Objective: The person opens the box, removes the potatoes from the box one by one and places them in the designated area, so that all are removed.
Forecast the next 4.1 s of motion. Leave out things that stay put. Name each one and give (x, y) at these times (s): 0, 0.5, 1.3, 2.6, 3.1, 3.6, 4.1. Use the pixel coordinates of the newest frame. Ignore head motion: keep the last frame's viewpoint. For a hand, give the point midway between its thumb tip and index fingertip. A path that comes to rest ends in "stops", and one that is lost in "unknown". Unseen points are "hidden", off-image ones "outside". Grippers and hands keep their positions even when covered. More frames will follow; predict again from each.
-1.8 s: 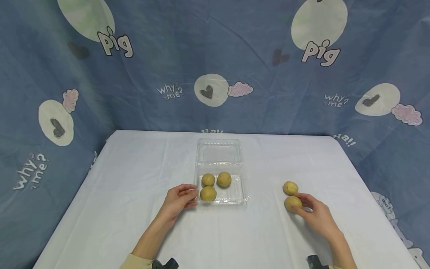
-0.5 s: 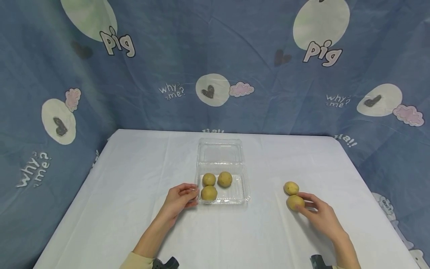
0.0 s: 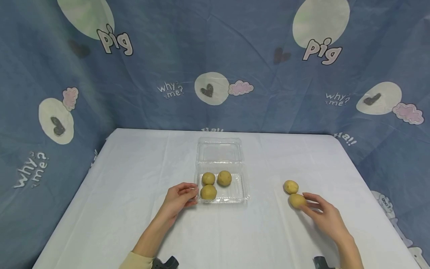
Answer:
right hand: (294, 198) (296, 210) (278, 209) (258, 192) (251, 188) (244, 185) (240, 183)

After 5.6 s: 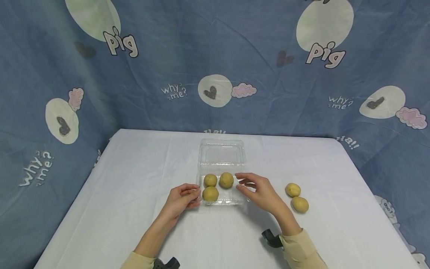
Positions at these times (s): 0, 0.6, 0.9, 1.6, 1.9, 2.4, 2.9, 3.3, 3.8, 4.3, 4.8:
right hand: (231, 181) (225, 179) (224, 178) (222, 175) (221, 175) (218, 178) (216, 181) (215, 182) (215, 182) (216, 181) (219, 181)

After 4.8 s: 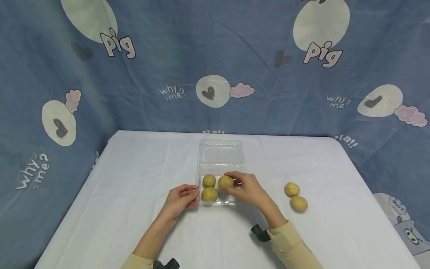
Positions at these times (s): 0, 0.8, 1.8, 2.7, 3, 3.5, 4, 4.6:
yellow potato: (226, 183) (230, 185) (235, 188) (240, 190) (242, 191) (246, 192) (249, 194) (254, 195)
right hand: (217, 181) (222, 183) (227, 186) (233, 188) (234, 189) (238, 191) (242, 192) (246, 194)

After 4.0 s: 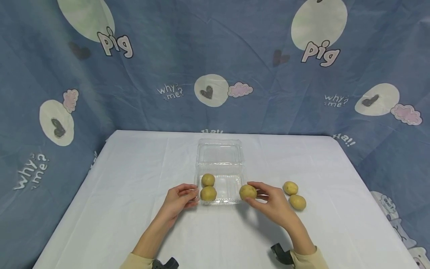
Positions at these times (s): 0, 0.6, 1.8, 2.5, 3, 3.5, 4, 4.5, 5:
yellow potato: (248, 193) (253, 194) (264, 201) (271, 205) (276, 208) (281, 210) (288, 213) (294, 213) (302, 212)
right hand: (240, 191) (245, 193) (256, 199) (263, 203) (268, 206) (272, 208) (280, 210) (287, 210) (294, 208)

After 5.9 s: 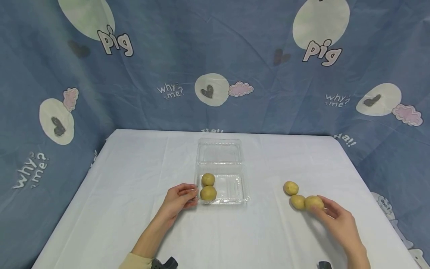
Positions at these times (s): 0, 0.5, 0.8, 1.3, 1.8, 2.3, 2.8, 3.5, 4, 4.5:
yellow potato: (314, 204) (316, 201) (314, 198) (312, 194) (310, 193) (307, 191) stops
right hand: (308, 200) (310, 197) (309, 194) (306, 191) (305, 189) (303, 188) (303, 187) (308, 198) (306, 206) (301, 209)

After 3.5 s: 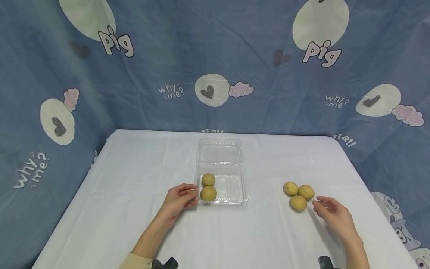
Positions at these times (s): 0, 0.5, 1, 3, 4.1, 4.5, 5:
right hand: (308, 199) (306, 206) (301, 209) (262, 202) (241, 192) (235, 191) (224, 190)

